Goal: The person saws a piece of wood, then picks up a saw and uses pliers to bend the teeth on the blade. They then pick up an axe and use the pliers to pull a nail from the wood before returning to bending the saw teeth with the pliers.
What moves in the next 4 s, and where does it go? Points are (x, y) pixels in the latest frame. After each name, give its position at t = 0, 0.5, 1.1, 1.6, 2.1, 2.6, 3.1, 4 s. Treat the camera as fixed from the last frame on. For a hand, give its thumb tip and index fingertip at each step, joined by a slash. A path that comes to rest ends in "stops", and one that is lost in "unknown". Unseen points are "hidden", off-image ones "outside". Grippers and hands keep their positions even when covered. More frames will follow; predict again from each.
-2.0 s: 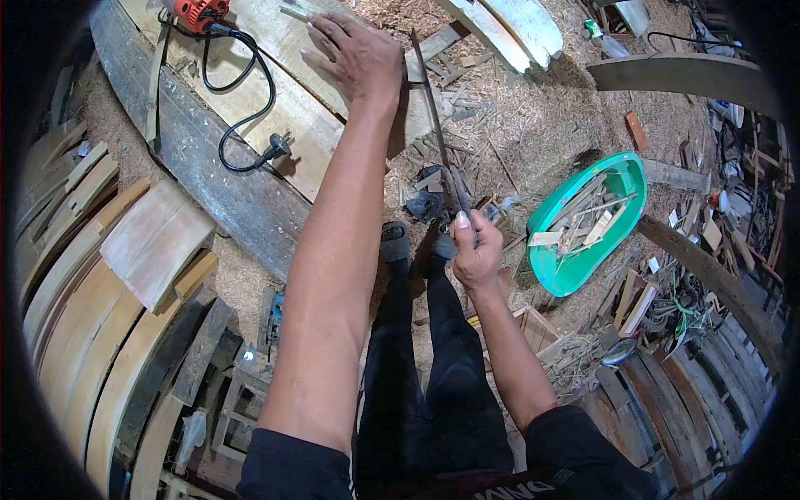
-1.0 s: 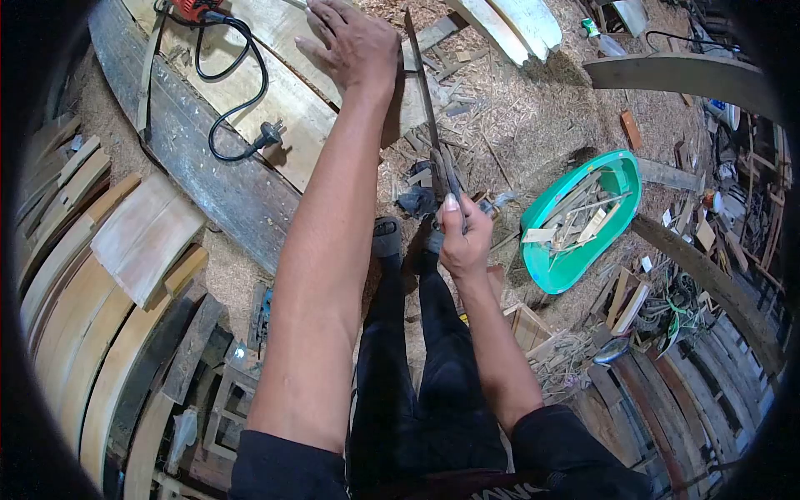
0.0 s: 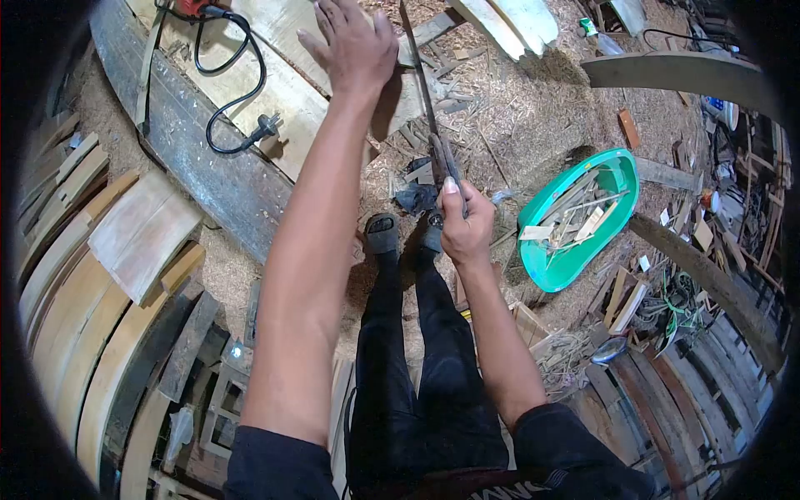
left hand: (382, 16)/outside (406, 59)/(351, 11) (404, 60)/(351, 9) unknown

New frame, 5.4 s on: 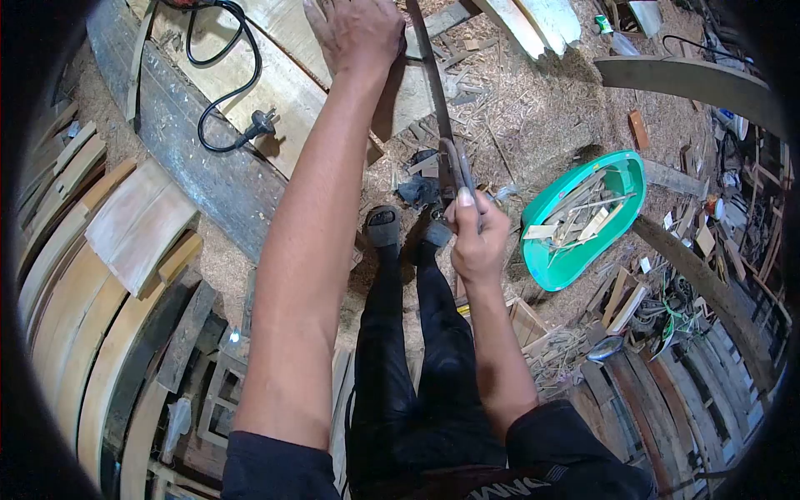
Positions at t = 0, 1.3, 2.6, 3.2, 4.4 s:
hand saw with dark handle: (445, 127) (442, 118) (436, 107) (442, 137) (446, 132)
left hand: outside (413, 52)/outside (414, 43)/outside outside outside
right hand: (459, 195)/(455, 220) (456, 188)/(455, 216) (450, 167)/(448, 196) (454, 202)/(449, 227) (460, 206)/(455, 230)

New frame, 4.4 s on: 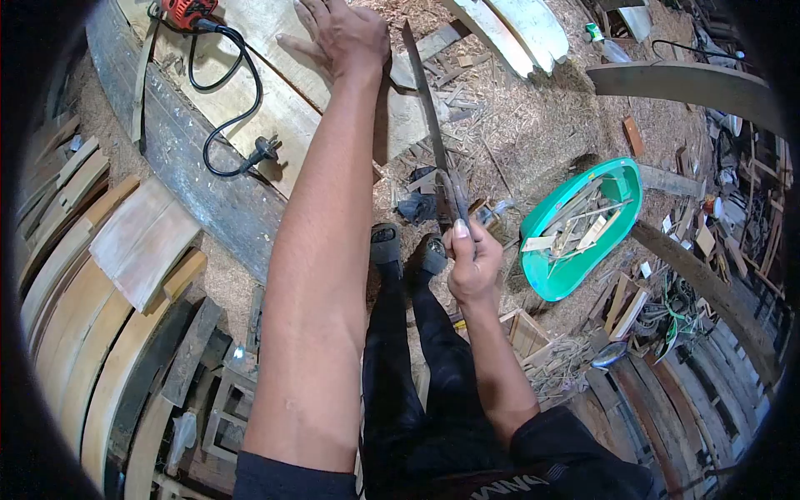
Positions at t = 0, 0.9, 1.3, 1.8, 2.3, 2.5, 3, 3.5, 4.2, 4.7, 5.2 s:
right hand: (455, 226)/(451, 248) (455, 228)/(446, 252) (454, 232)/(447, 254) (453, 222)/(446, 246) (455, 225)/(446, 247) (450, 219)/(444, 243) (452, 221)/(446, 247) (447, 238)/(440, 258) (449, 236)/(441, 255) (444, 212)/(439, 234) (434, 217)/(432, 235)

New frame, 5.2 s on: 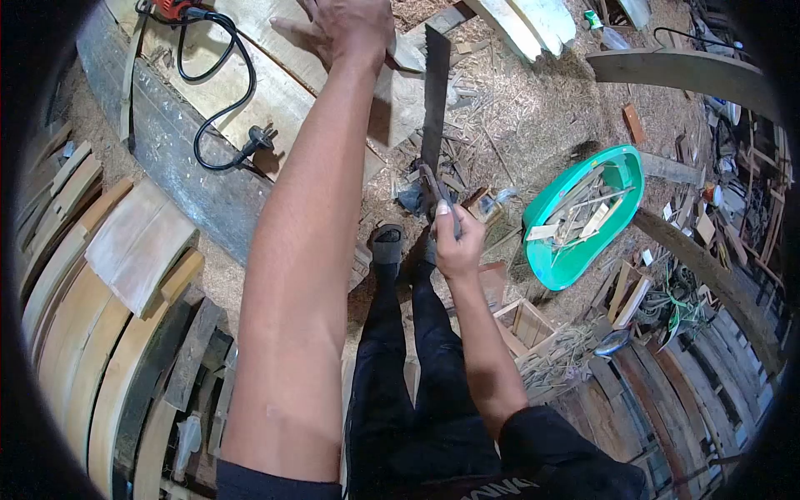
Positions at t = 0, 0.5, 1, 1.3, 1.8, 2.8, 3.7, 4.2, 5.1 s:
hand saw with dark handle: (431, 145) (479, 159) (523, 205) (560, 489) hidden hidden hidden hidden hidden
left hand: outside outside (395, 54)/(397, 50) unknown
right hand: (442, 207)/(440, 225) (484, 231)/(474, 262) (539, 286)/(529, 324) (572, 451)/(548, 467) unknown

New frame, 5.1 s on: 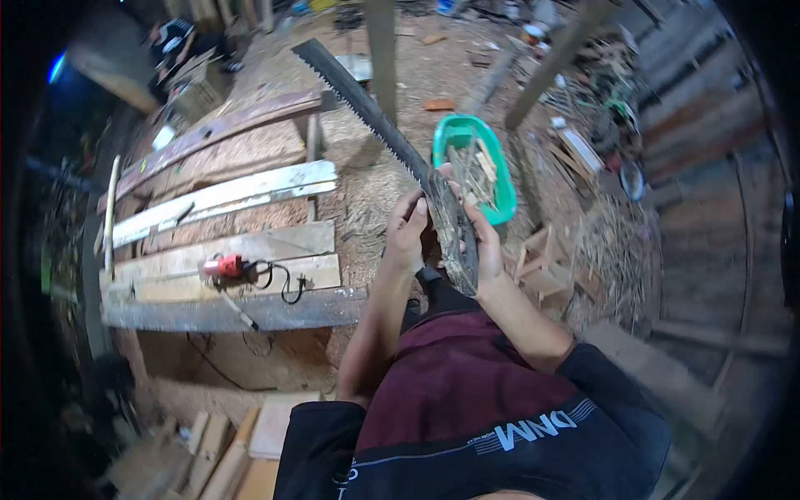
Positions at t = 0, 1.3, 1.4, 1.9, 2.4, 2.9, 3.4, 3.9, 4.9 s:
hand saw with dark handle: (406, 156) (510, 300) (500, 300) (482, 284) (448, 264) (420, 246) (423, 248) (430, 253) (492, 257)
small metal nail: hidden hidden hidden hidden hidden hidden hidden (436, 231) (488, 275)
left hand: (420, 198)/(446, 174) (506, 306)/(508, 312) (497, 306)/(500, 311) (478, 282)/(478, 290) (443, 262)/(445, 271) (418, 247)/(423, 255) (421, 250)/(425, 257) (427, 254)/(432, 261) (488, 265)/(491, 262)
right hand: (471, 203)/(451, 210) (538, 329)/(533, 330) (532, 327)/(528, 328) (507, 298)/(507, 299) (466, 268)/(466, 268) (437, 235)/(436, 235) (436, 235)/(435, 233) (436, 234)/(437, 232) (489, 277)/(490, 275)

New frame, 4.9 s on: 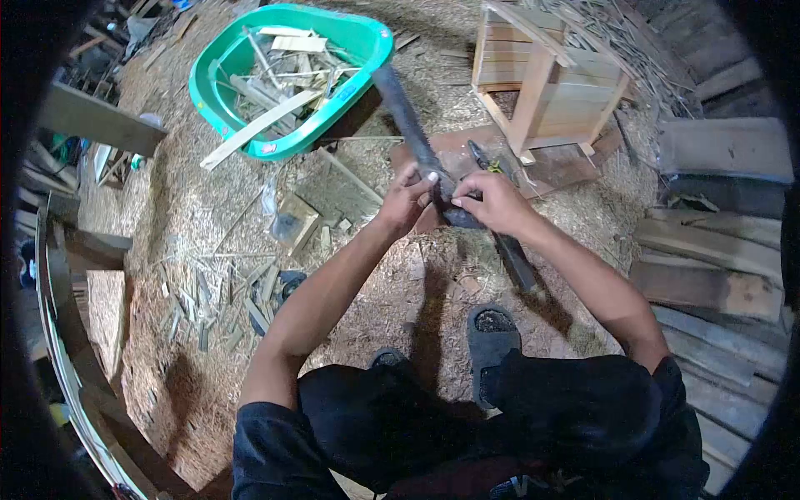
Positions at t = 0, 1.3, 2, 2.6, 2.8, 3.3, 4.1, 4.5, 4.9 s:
hand saw with dark handle: (422, 150) (424, 190) stops
small metal nail: (451, 200) (430, 194) (426, 192) (426, 192) (429, 189) (430, 190) (427, 187) (427, 185) (422, 189)
left hand: (432, 176)/(434, 164) (392, 225)/(390, 203) (400, 225)/(400, 200) (399, 226)/(402, 200) (401, 226)/(403, 201) (406, 222)/(403, 198) (404, 217)/(398, 198) (420, 232)/(412, 206) (419, 232)/(411, 206)
right hand: (458, 202)/(458, 195) (443, 196)/(437, 194) (438, 199)/(431, 193) (433, 192)/(432, 190) (430, 190)/(434, 185) (427, 193)/(436, 190) (429, 190)/(431, 190) (431, 183)/(433, 183) (425, 189)/(428, 189)

